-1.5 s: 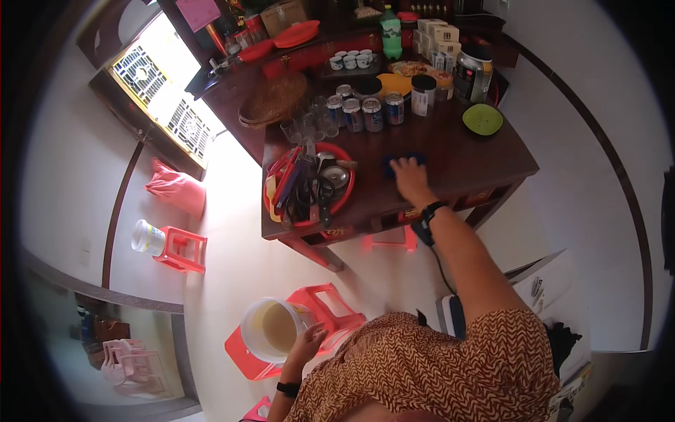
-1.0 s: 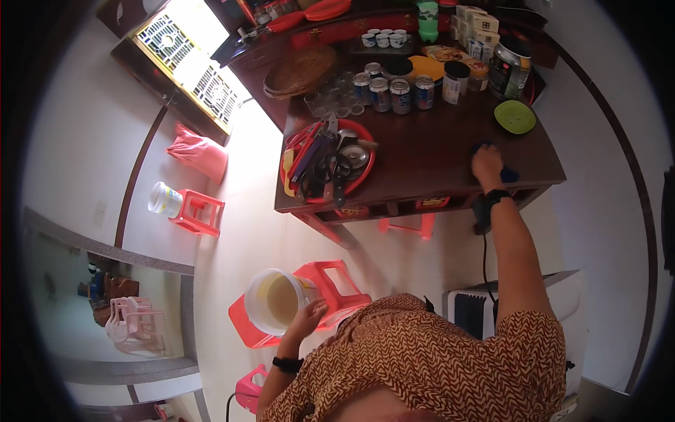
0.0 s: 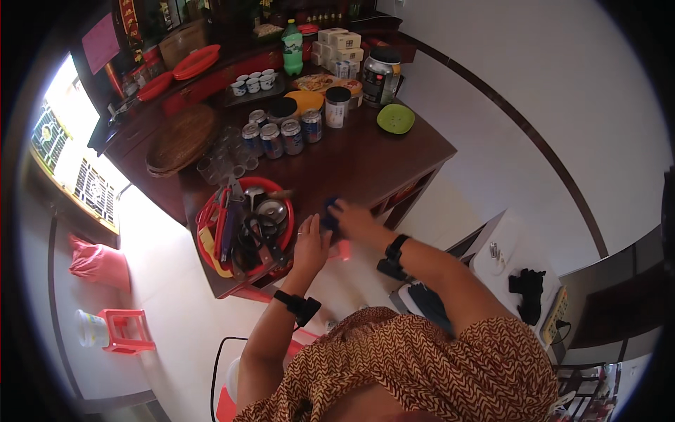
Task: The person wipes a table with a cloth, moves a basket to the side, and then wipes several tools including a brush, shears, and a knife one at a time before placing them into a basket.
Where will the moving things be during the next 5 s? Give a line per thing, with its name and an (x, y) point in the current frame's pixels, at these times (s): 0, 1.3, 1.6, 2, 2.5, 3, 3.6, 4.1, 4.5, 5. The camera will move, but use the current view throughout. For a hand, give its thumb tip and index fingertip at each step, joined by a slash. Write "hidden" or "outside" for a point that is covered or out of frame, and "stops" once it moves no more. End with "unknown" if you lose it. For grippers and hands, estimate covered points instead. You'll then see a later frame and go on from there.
blue cloth: (331, 215) (416, 166) (341, 191) (415, 154) (448, 145) (438, 154) (347, 205) (319, 216) (374, 198) (429, 159)
left hand: (330, 235)/(317, 215) (322, 230)/(312, 209) (318, 229)/(309, 210) (319, 228)/(311, 208) (322, 233)/(314, 211) (324, 228)/(315, 207) (319, 225)/(311, 206) (320, 228)/(311, 213) stops
right hand: (345, 222)/(335, 206) (400, 156)/(403, 150) (327, 206)/(313, 196) (416, 160)/(414, 150) (449, 151)/(453, 144) (438, 158)/(443, 149) (361, 222)/(354, 196) (335, 231)/(319, 209) (387, 203)/(372, 183) (439, 160)/(433, 143)

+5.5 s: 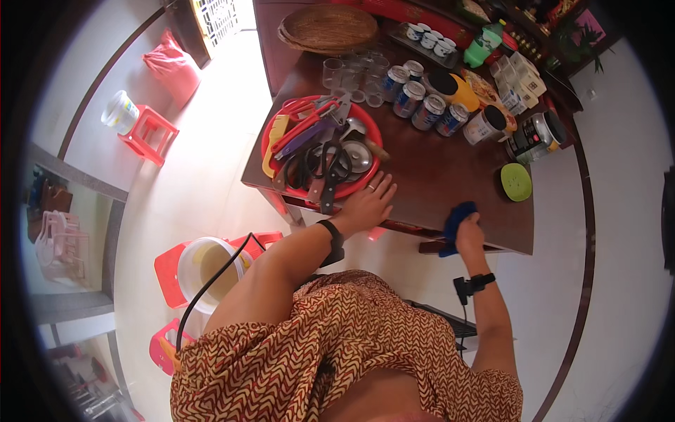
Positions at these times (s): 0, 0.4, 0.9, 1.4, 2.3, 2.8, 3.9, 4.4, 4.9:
blue cloth: (457, 225) (414, 198) (422, 161) (407, 192) (472, 206) (472, 213) (475, 217) (473, 202) (474, 201)
round woven basket: (328, 28) (328, 28) (328, 28) (328, 28) (328, 28) (332, 29) (233, 45) (187, 230) (206, 276)
left hand: (389, 207)/(394, 184) (384, 229)/(388, 207) (285, 287)/(283, 271) (269, 288)/(265, 279) (271, 89)/(259, 81) (305, 47)/(280, 47) (196, 79)/(199, 83) (170, 278)/(173, 276) (210, 327)/(205, 323)
right hand: (467, 225)/(473, 220) (430, 196)/(429, 174) (421, 159)/(428, 143) (408, 200)/(411, 180) (469, 207)/(481, 196) (470, 216)/(482, 205) (472, 217)/(483, 206) (470, 199)/(481, 190) (471, 199)/(482, 190)

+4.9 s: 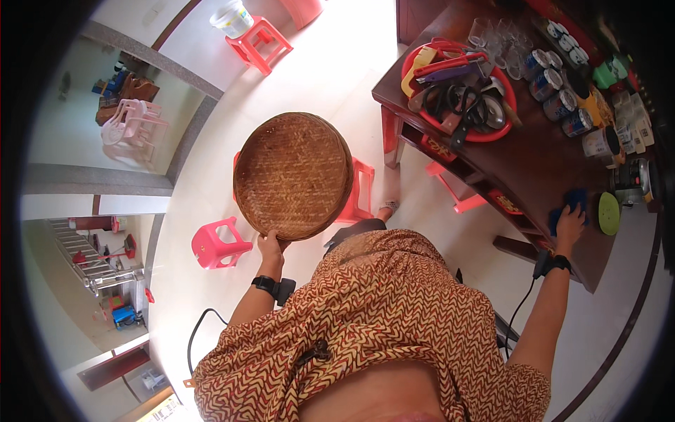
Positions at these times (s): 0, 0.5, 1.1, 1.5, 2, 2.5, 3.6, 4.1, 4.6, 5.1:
blue cloth: (570, 209) (562, 205) (552, 201) (555, 205) (554, 208) (552, 204) (438, 191) (404, 210) (433, 202) (427, 196)
red peeler: (445, 63) (445, 63) (445, 63) (445, 63) (453, 59) (462, 129) (416, 198) (373, 222) (383, 202) (382, 195)
left hand: (276, 228)/(271, 224) (274, 224)/(269, 221) (367, 133)/(362, 113) (434, 72)/(430, 52) (431, 71)/(430, 63) (440, 137)/(439, 140) (395, 214)/(407, 204) (362, 232)/(370, 230) (360, 212)/(368, 207) (375, 204)/(381, 201)

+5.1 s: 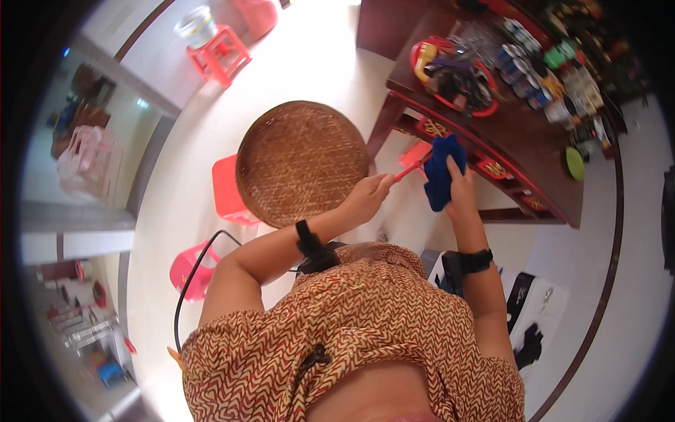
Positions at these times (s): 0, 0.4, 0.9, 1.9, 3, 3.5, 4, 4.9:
blue cloth: (443, 169) (432, 177) (403, 185) (401, 196) (444, 220) (454, 234) (459, 238) (430, 202)
red peeler: (409, 170) (367, 166) (370, 154) (395, 157) (299, 170) stops
purple peeler: (443, 65) (443, 65) (443, 65) (443, 65) (443, 65) (443, 65) (452, 56) (403, 200)
left hand: (395, 183)/(396, 182) (359, 184)/(358, 181) (362, 182)/(365, 170) (385, 191)/(389, 182) (329, 150)/(320, 136) (434, 64)/(437, 49) (431, 56)/(430, 49) (377, 198)/(383, 195)
right hand: (448, 157)/(445, 149) (441, 160)/(439, 153) (405, 172)/(400, 165) (400, 190)/(397, 180) (445, 214)/(443, 203) (456, 230)/(456, 221) (461, 233)/(462, 225) (428, 194)/(426, 185)

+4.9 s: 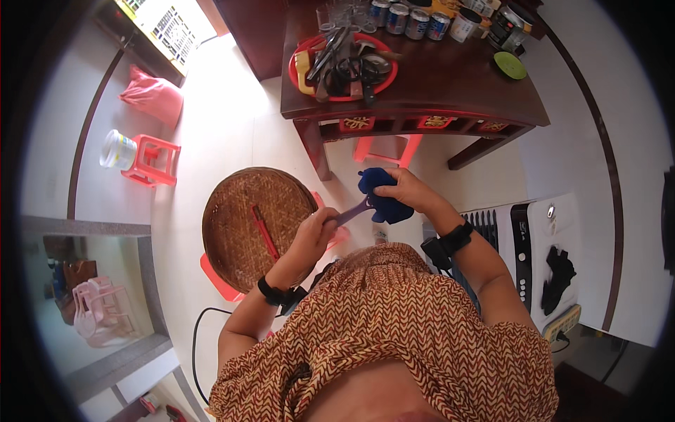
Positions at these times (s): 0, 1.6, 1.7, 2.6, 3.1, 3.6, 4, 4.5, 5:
blue cloth: (384, 195) (379, 184) (380, 186) (361, 196) (362, 181) (365, 184) (365, 211) (376, 202) (405, 203)
purple peeler: (355, 211) (364, 164) (366, 163) (335, 167) (335, 183) (348, 182) (327, 190) (269, 227) (265, 240)
left hand: (334, 222)/(338, 217) (361, 189)/(358, 178) (363, 190)/(360, 177) (345, 187)/(345, 180) (353, 213)/(350, 197) (366, 219)/(355, 192) (352, 223)/(347, 203) (292, 242)/(287, 248) (318, 134)/(303, 124)
right hand: (378, 190)/(372, 182) (377, 165)/(369, 157) (377, 166)/(369, 157) (356, 179)/(351, 168) (354, 174)/(349, 159) (353, 173)/(351, 156) (355, 211)/(350, 196) (368, 201)/(361, 183) (399, 199)/(392, 181)

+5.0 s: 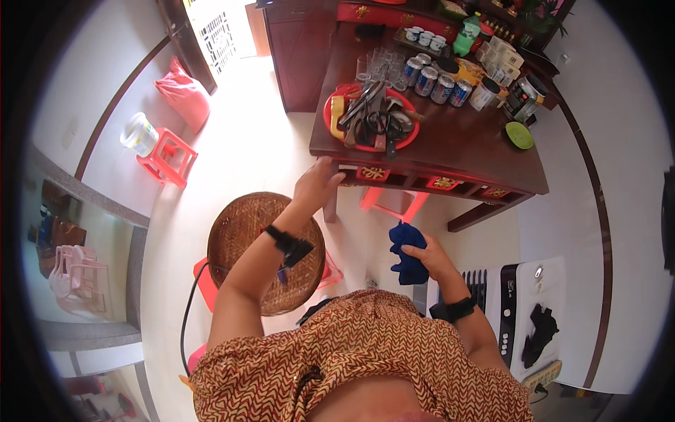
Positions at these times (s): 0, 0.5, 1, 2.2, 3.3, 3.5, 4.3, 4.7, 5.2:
blue cloth: (408, 252) (431, 255) (423, 252) (377, 227) (311, 255) (322, 272) (350, 265) (346, 271) (341, 268)
black scissors: hidden (354, 128) (352, 122) (339, 222) (275, 257) (266, 277) (254, 263) (240, 275) (240, 275)
left hand: (342, 176)/(329, 163) (353, 134)/(344, 126) (344, 116)/(335, 117) (340, 230)/(334, 216) (296, 241)/(300, 236) (282, 259)/(291, 253) (266, 254)/(265, 255) (226, 308)/(229, 307) (239, 316)/(236, 318)
right hand: (404, 248)/(399, 231) (428, 250)/(425, 237) (418, 248)/(414, 232) (372, 218)/(368, 208) (322, 266)/(307, 250) (324, 269)/(314, 262) (347, 264)/(342, 256) (344, 270)/(338, 264) (336, 266)/(331, 258)

